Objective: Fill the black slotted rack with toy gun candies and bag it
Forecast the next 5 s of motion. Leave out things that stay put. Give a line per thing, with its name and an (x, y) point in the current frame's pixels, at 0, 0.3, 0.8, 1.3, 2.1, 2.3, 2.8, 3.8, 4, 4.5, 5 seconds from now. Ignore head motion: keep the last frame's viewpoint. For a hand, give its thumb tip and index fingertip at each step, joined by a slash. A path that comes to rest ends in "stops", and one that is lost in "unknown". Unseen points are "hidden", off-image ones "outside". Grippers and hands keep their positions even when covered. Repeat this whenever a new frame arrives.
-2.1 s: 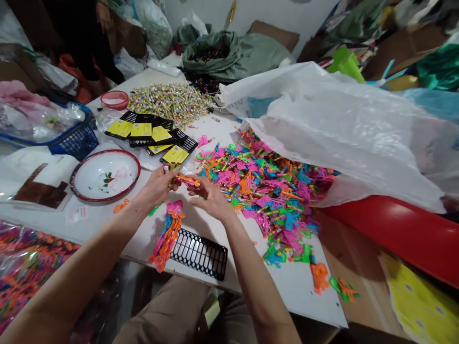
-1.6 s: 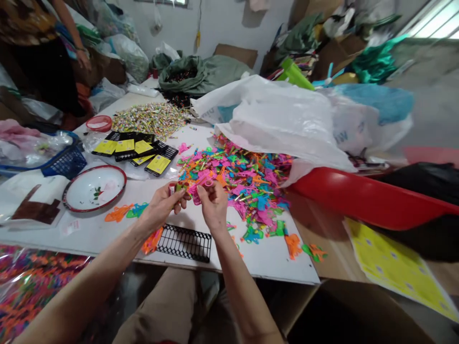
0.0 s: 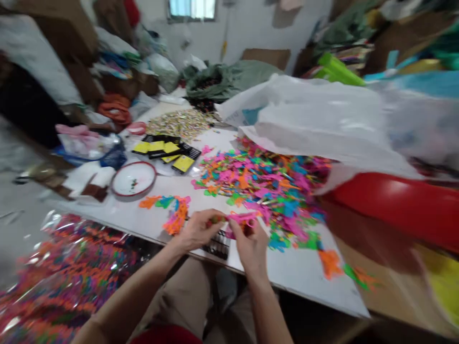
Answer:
pink toy gun candy: (241, 221) (260, 187) hidden hidden hidden hidden hidden hidden hidden hidden hidden
pink toy gun candy: hidden hidden hidden (199, 192) (237, 213) (237, 216) (266, 181) hidden hidden hidden hidden
pink and green toy gun candy: hidden hidden hidden hidden hidden hidden hidden (195, 185) (198, 187) (197, 183) (198, 173)
left hand: (220, 221)/(224, 218) (203, 193)/(207, 186) (154, 202)/(155, 199) (177, 180)/(177, 178) (226, 209)/(223, 206) (225, 212)/(223, 210) (189, 171)/(187, 166) (193, 188)/(194, 184) (194, 190)/(194, 188) (192, 184)/(193, 185) (195, 170)/(197, 168)
right hand: (227, 215)/(232, 224) (250, 190)/(258, 199) (190, 203)/(182, 199) (202, 193)/(202, 198) (234, 213)/(233, 217) (234, 215)/(235, 220) (260, 178)/(267, 179) (199, 185)/(197, 184) (203, 193)/(200, 187) (217, 203)/(214, 199) (202, 181)/(203, 178)

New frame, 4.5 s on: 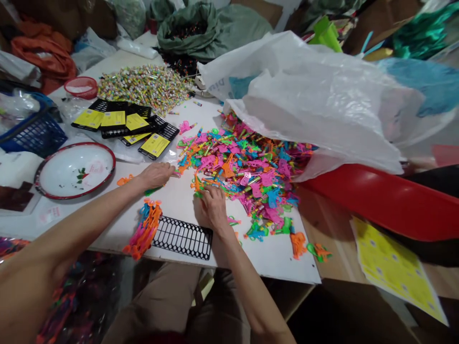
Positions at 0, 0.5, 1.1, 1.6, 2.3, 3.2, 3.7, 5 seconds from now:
pink and green toy gun candy: (176, 172) (176, 161) (224, 204) (227, 226) hidden hidden hidden hidden
green and orange toy gun candy: hidden hidden hidden hidden (198, 183) (195, 198) (268, 248) (277, 261)
left hand: (168, 173)/(171, 174) (172, 158)/(175, 154) (212, 196)/(212, 186) (211, 220)/(218, 212) (146, 175)/(147, 165) (164, 166)/(164, 162) (250, 215)/(250, 214) (302, 212)/(301, 210)
right hand: (200, 197)/(196, 191) (181, 173)/(183, 168) (224, 207)/(217, 205) (223, 224)/(217, 229) (205, 186)/(207, 179) (198, 207)/(195, 202) (273, 254)/(267, 239) (280, 261)/(280, 251)

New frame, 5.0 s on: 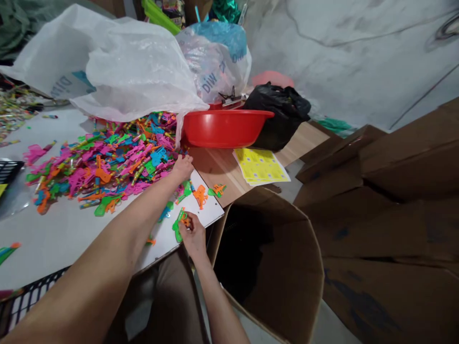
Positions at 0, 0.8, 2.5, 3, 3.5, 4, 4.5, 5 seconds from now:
green and orange toy gun candy: (181, 224) (181, 224) hidden hidden hidden hidden hidden (59, 248)
bunch of small candy sticks: hidden hidden (121, 156) (118, 179) (75, 145) (106, 222) (117, 248) outside
left hand: (190, 170)/(192, 169) (185, 172)/(186, 174) (115, 138)/(120, 144) (117, 164)/(124, 169) (96, 139)/(101, 147) (113, 205)/(114, 200) (114, 227)/(128, 221) (7, 275)/(36, 255)

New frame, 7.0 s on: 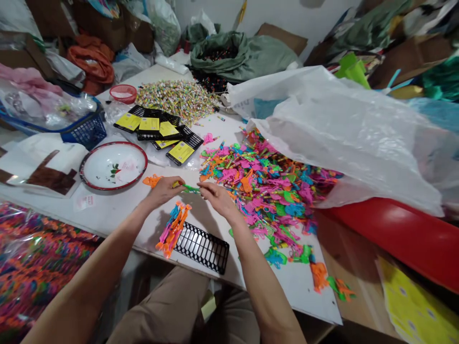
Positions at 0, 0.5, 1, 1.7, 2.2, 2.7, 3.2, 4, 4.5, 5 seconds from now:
green and blue toy gun candy: (190, 189) (210, 179) (217, 183) (229, 196) (282, 186) hidden hidden hidden hidden hidden
orange toy gun candy: (151, 181) (151, 181) (151, 181) (151, 181) (162, 180) (185, 177) (213, 208) (249, 233) (261, 233) (224, 237)
left hand: (185, 186)/(186, 186) (196, 176)/(198, 173) (203, 183)/(209, 179) (212, 194)/(217, 192) (165, 178)/(166, 174) (183, 172)/(188, 162) (190, 202)/(188, 199) (239, 228)/(234, 216) (236, 237)/(243, 204) (195, 215)/(198, 199)
right hand: (202, 189)/(196, 185) (206, 176)/(205, 179) (212, 181)/(211, 187) (221, 194)/(222, 202) (262, 176)/(270, 172) (193, 179)/(194, 173) (211, 209)/(212, 214) (253, 229)/(250, 224) (259, 237)/(249, 220) (205, 236)/(215, 224)

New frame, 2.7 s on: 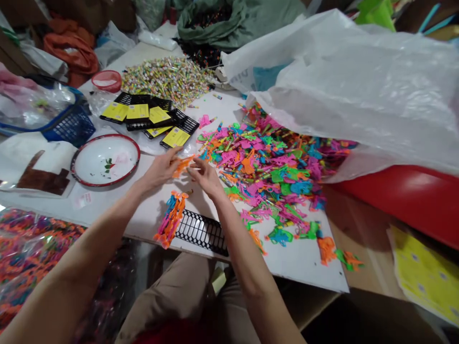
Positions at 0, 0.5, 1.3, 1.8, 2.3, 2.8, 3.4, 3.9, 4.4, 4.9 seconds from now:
black slotted rack: (198, 232) (198, 232) (198, 232) (198, 232) (198, 232) (198, 232) (198, 232) (198, 232) (195, 222) (199, 223)
orange toy gun candy: (182, 166) (215, 196) (263, 228) (274, 233) (228, 229) (209, 207) (188, 214) (182, 223) (177, 220) (175, 218)
green toy gun candy: hidden hidden hidden hidden (232, 195) (232, 195) (232, 195) (224, 193) (217, 191) (202, 215)
left hand: (178, 161)/(183, 150) (190, 191)/(188, 188) (238, 214)/(232, 202) (234, 224)/(241, 189) (188, 205)/(191, 188) (185, 222)/(191, 204) (203, 218)/(197, 190) (198, 206)/(194, 193) (191, 196)/(187, 187) (190, 196)/(188, 187)
right hand: (189, 168)/(190, 162) (211, 196)/(212, 201) (253, 214)/(250, 209) (258, 223)/(249, 205) (205, 225)/(215, 211) (214, 212)/(215, 210) (187, 218)/(183, 214) (212, 197)/(208, 192) (212, 205)/(208, 203) (196, 226)/(194, 222)

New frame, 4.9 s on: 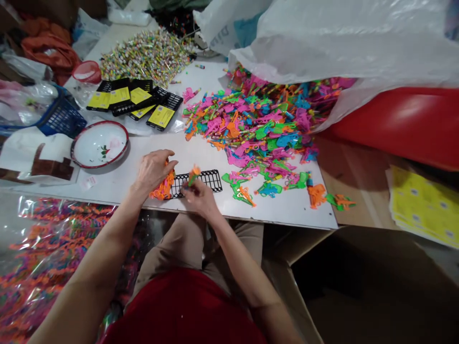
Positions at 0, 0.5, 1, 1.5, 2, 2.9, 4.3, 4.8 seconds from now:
green toy gun candy: (192, 177) (175, 187) stops
pink and orange toy gun candy: hidden hidden hidden hidden (199, 149) (187, 175) (179, 176) (177, 175)
left hand: (177, 160)/(175, 154) (178, 160)/(176, 154) (180, 159)/(177, 153) (184, 160)/(181, 154) (178, 151)/(177, 152) (185, 158)/(182, 152) (186, 171)/(184, 158) (182, 168)/(184, 158)
right hand: (187, 186)/(186, 184) (180, 198)/(173, 197) (179, 195)/(176, 181) (208, 160)/(202, 153) (206, 163)/(203, 163) (185, 177)/(182, 176) (179, 177)/(178, 175) (202, 136)/(195, 132)

